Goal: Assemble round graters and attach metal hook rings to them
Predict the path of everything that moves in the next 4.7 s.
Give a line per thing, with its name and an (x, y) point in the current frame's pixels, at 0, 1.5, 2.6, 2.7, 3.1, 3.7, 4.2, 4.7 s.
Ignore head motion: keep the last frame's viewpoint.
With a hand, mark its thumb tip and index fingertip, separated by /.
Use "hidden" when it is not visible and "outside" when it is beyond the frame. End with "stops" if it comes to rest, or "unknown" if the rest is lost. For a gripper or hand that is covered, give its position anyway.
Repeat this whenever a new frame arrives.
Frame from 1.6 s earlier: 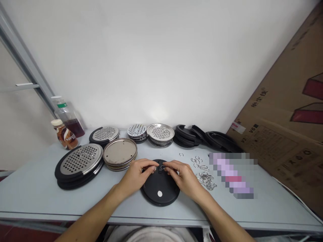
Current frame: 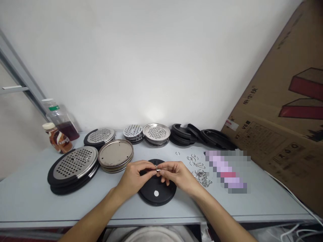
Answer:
right hand: (158, 172)/(156, 170) (158, 171)/(156, 177) (160, 173)/(154, 178) (160, 173)/(156, 179) (160, 172)/(160, 182) (159, 169)/(159, 179) (157, 171)/(155, 174) (157, 173)/(155, 170)

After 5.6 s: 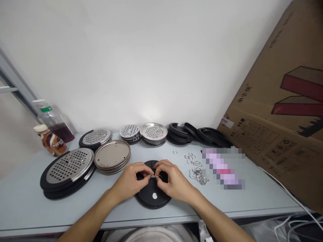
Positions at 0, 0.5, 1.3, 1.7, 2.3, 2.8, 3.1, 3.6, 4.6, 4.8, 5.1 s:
round steel grater with black cover: (153, 186) (153, 187) (154, 191) (153, 191) (154, 191) (153, 191) (154, 191) (154, 192) (155, 192) (156, 192) (157, 195)
small metal hook ring: (153, 176) (153, 170) (153, 164) (152, 163) (152, 163) (151, 165) (152, 164) (154, 165) (159, 165) (161, 164) (164, 164)
left hand: (148, 176)/(155, 176) (150, 169)/(153, 168) (148, 164)/(152, 164) (147, 165)/(152, 164) (147, 168)/(155, 164) (147, 168)/(156, 168) (147, 169)/(156, 169) (147, 168)/(157, 166) (156, 234)/(162, 184) (155, 233)/(162, 185) (154, 226)/(163, 189)
right hand: (160, 179)/(156, 178) (160, 171)/(156, 172) (158, 164)/(155, 165) (159, 165)/(151, 165) (158, 165)/(150, 167) (158, 165)/(149, 167) (158, 166)/(150, 169) (161, 168)/(156, 169) (166, 164)/(158, 164) (168, 163)/(161, 161) (171, 164)/(163, 162)

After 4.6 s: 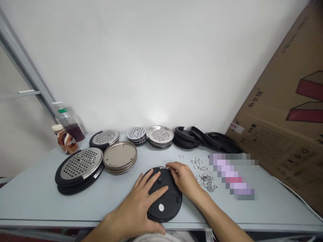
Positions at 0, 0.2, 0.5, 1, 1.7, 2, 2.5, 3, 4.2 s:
round steel grater with black cover: (161, 194) (163, 195) (163, 197) (156, 179) (147, 171) (110, 149) (82, 155) hidden (80, 157)
small metal hook ring: (166, 167) (168, 167) (171, 167) (176, 162) (170, 164) hidden hidden hidden hidden
round steel base tray: (120, 155) (120, 155) (120, 155) (120, 155) (120, 155) (120, 155) (120, 155) (120, 155) (145, 153)
left hand: (162, 238)/(168, 187) (161, 236)/(169, 188) (160, 228)/(169, 192) (149, 188)/(151, 172) (134, 164)/(136, 156) (97, 145)/(100, 143) (73, 152)/(75, 152) unknown
right hand: (172, 167)/(164, 166) (175, 166)/(167, 164) (177, 167)/(169, 164) (179, 158)/(175, 158) (171, 164)/(167, 162) (170, 167)/(167, 165) (170, 168)/(166, 168) (170, 169)/(166, 168) (171, 169)/(168, 156)

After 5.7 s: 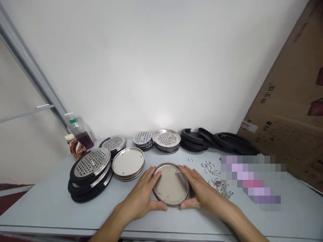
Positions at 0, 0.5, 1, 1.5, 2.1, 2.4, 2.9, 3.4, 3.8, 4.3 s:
small perforated metal disc: (143, 137) (143, 137) (143, 138) (142, 136) (168, 183) stops
left hand: (164, 213)/(161, 172) (166, 214)/(161, 169) (148, 141)/(142, 133) (149, 139)/(140, 127) (169, 203)/(169, 174) (171, 204)/(170, 177) (162, 214)/(164, 187) (162, 209)/(166, 189) stops
right hand: (180, 211)/(178, 167) (181, 210)/(178, 169) (181, 212)/(178, 169) (182, 214)/(178, 168) (181, 215)/(178, 168) (182, 216)/(176, 175) (182, 216)/(178, 178) stops

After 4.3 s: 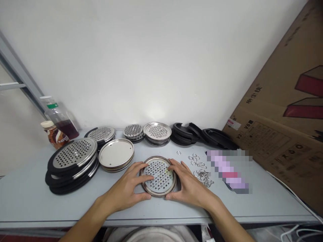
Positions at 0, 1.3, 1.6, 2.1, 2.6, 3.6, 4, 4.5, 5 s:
perforated steel grater lid: (157, 130) (156, 130) (157, 131) (156, 124) (159, 131) (158, 171) (159, 173) (159, 176) (159, 176)
left hand: (148, 196)/(154, 178) (151, 142)/(158, 139) (155, 138)/(157, 138) (155, 129)/(157, 130) (144, 132)/(145, 133) (151, 191)/(148, 160) (152, 195)/(148, 163) (151, 197)/(148, 162) (149, 198)/(149, 166)
right hand: (167, 202)/(167, 170) (167, 203)/(167, 171) (167, 204)/(167, 172) (167, 204)/(167, 171) (168, 194)/(173, 156) (168, 192)/(170, 157) (171, 194)/(170, 159) (173, 198)/(168, 161) (173, 198)/(168, 165)

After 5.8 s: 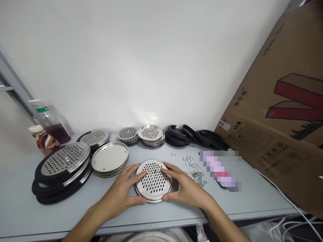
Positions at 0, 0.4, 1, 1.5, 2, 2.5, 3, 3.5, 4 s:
black plastic grater cover: (211, 138) (211, 138) (211, 138) (211, 138) (210, 137) (212, 140) (218, 135) (222, 131) (204, 151)
left hand: (144, 199)/(147, 172) (141, 195)/(146, 172) (139, 192)/(146, 171) (139, 192)/(146, 173) (138, 194)/(146, 173) (141, 200)/(147, 173) stops
right hand: (164, 203)/(161, 168) (164, 204)/(161, 168) (165, 204)/(161, 167) (174, 182)/(170, 158) (209, 131)/(210, 129) (215, 134)/(214, 132) (224, 125)/(222, 122) (221, 120)/(222, 118) (210, 136)/(205, 131)

